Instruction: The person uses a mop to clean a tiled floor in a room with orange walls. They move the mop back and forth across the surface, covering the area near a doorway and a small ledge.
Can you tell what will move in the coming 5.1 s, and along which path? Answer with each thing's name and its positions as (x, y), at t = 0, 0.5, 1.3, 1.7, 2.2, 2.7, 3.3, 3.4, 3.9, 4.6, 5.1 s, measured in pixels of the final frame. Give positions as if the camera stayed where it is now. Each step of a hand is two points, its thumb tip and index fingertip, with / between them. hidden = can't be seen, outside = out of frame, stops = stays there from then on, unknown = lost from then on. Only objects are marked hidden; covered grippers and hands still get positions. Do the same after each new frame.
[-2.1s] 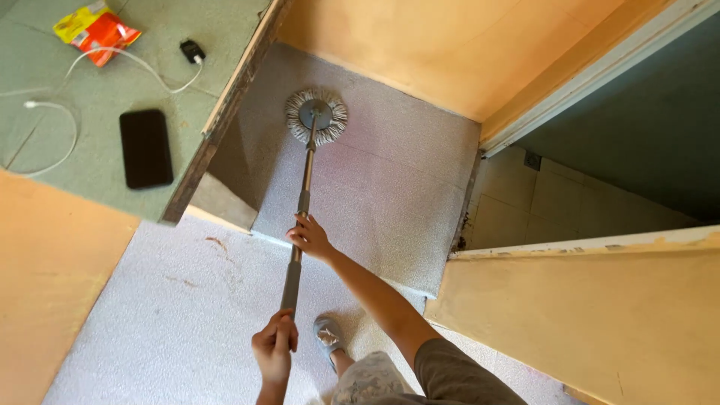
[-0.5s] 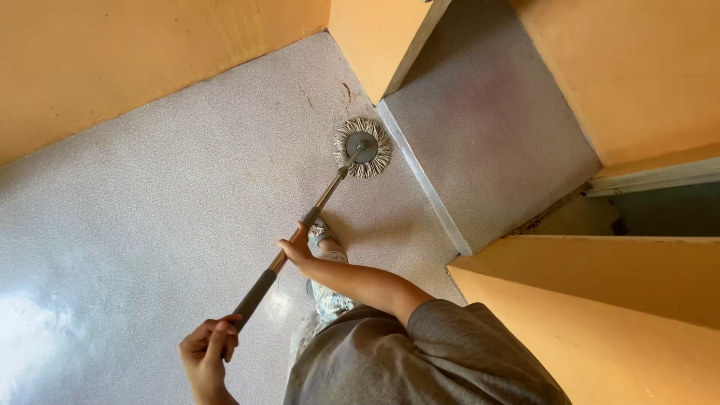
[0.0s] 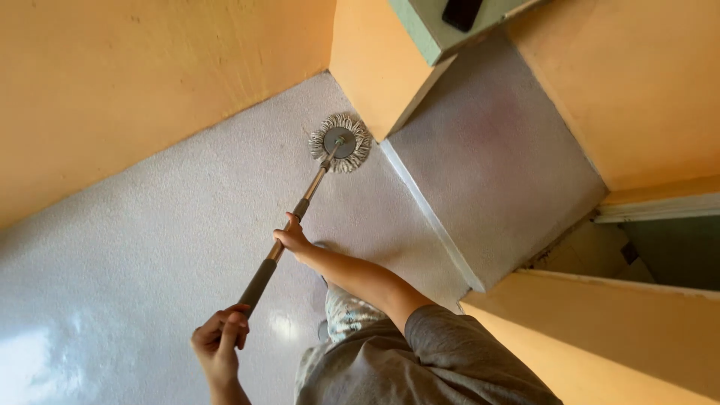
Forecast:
spin mop with gray handle: (307, 198) (292, 127) (253, 151) (255, 159) (262, 178) (337, 265) (402, 337) (403, 340) (369, 323) (241, 205) (196, 173)
left hand: (234, 312)/(247, 327) (232, 212)/(244, 229) (161, 231)/(169, 256) (171, 234)/(178, 261) (138, 231)/(145, 254) (200, 277)/(191, 310) (309, 333)/(303, 352) (311, 334)/(306, 356) (265, 320)/(261, 346) (96, 284)/(95, 309) (62, 262)/(76, 289)
right hand: (276, 236)/(287, 212) (268, 176)/(278, 155) (228, 186)/(243, 174) (229, 198)/(232, 201) (216, 199)/(223, 206) (277, 266)/(274, 265) (350, 314)/(347, 306) (350, 313)/(349, 307) (332, 288)/(350, 288) (209, 222)/(229, 208) (174, 204)/(181, 204)

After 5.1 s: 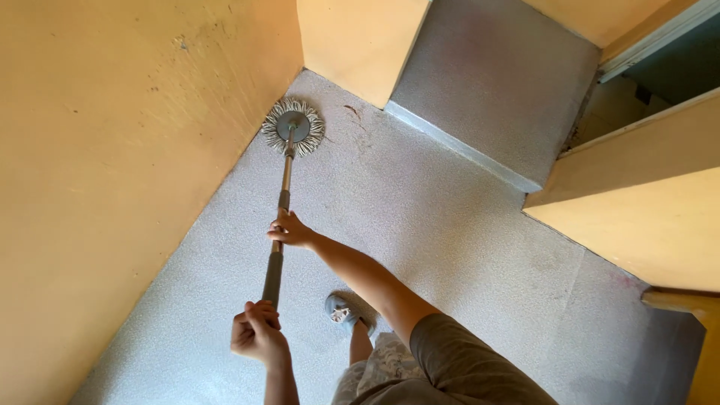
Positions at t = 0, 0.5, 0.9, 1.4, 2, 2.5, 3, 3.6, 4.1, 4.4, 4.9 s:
spin mop with gray handle: (285, 194) (327, 239) (428, 286) (519, 313) (424, 297) (294, 261) (233, 267) (293, 321) (421, 356) (468, 368) (418, 384)
left hand: (248, 305)/(269, 323) (229, 355)/(247, 381) (347, 385)/outside (423, 375)/(455, 375) (325, 396)/(365, 398) outside outside outside outside outside outside
right hand: (268, 236)/(271, 235) (288, 268)/(285, 269) (379, 301)/(370, 299) (465, 308)/(456, 298) (376, 293)/(377, 283) (282, 281)/(276, 268) (228, 298)/(228, 296) (256, 340)/(254, 339) (370, 355)/(363, 347) (414, 355)/(407, 344) (363, 361)/(360, 342)

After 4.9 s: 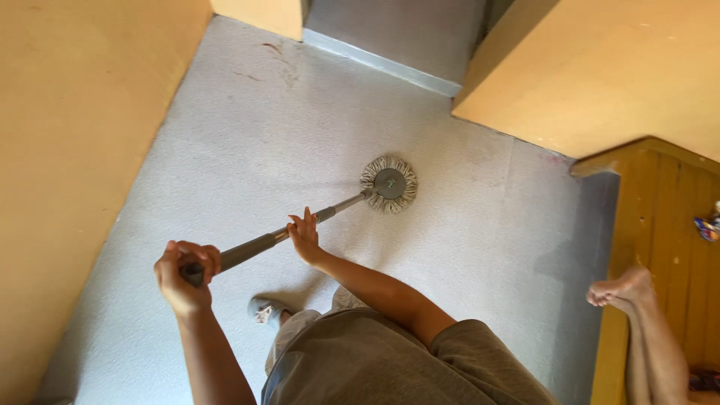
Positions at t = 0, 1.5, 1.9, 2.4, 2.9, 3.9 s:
spin mop with gray handle: (327, 213) (160, 251) (252, 244) (320, 236) (286, 316) outside
left hand: (169, 248)/(205, 261) outside (134, 372)/(167, 382) (239, 330)/(263, 347) outside outside
right hand: (288, 221)/(287, 214) (172, 286)/(167, 285) (235, 273)/(238, 272) (302, 244)/(305, 236) (281, 324)/(274, 319) outside

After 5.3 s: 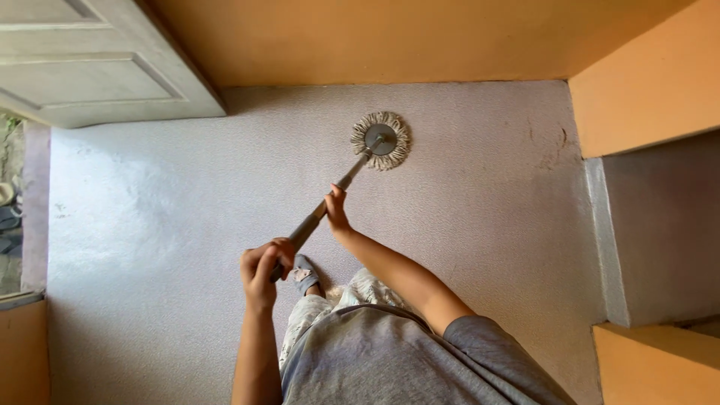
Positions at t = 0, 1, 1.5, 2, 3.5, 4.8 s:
spin mop with gray handle: (344, 183) (224, 147) (340, 123) (435, 108) (226, 190) (463, 169)
left hand: (277, 246)/(296, 269) (144, 245)/(155, 264) (245, 171)/(243, 190) (396, 137)/(384, 153) (138, 311)/(165, 330) (425, 192)/(427, 217)
right hand: (327, 195)/(330, 183) (201, 186)/(200, 186) (304, 160)/(299, 151) (400, 131)/(395, 134) (212, 217)/(213, 225) (431, 173)/(423, 172)

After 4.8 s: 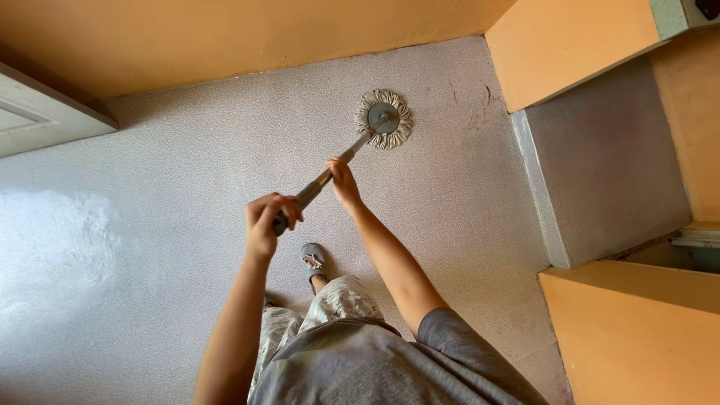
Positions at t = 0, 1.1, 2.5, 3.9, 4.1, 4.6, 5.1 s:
spin mop with gray handle: (348, 156) (119, 294) (366, 224) outside outside (232, 403) (398, 305)
left hand: (281, 198)/(292, 223) outside (290, 297)/(307, 309) outside outside outside outside
right hand: (330, 163)/(324, 163) (137, 297)/(134, 286) (337, 225)/(331, 225) outside outside outside/(201, 402) (367, 290)/(360, 287)

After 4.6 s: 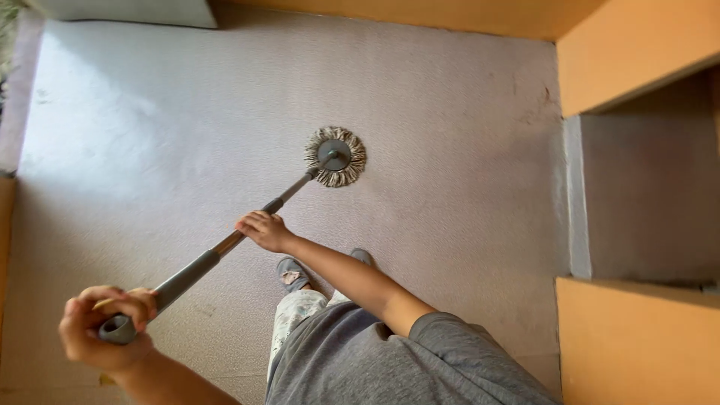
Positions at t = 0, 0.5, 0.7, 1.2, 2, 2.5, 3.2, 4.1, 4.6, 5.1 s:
spin mop with gray handle: (274, 205) (431, 193) (455, 201) (408, 224) (160, 302) (200, 297) (416, 282) (545, 318) (447, 308) (255, 289)
left hand: (83, 314)/(114, 296) (367, 220)/(377, 244) (410, 235)/(415, 259) (340, 268)/(353, 291) outside outside (328, 378)/(353, 380) (557, 330)/(533, 336) (473, 305)/(457, 314) (292, 275)/(306, 288)
right hand: (239, 227)/(235, 227) (396, 201)/(391, 198) (428, 205)/(419, 204) (375, 220)/(376, 219) (155, 322)/(152, 327) (178, 316)/(181, 320) (377, 272)/(369, 268) outside outside (340, 370)/(338, 365)

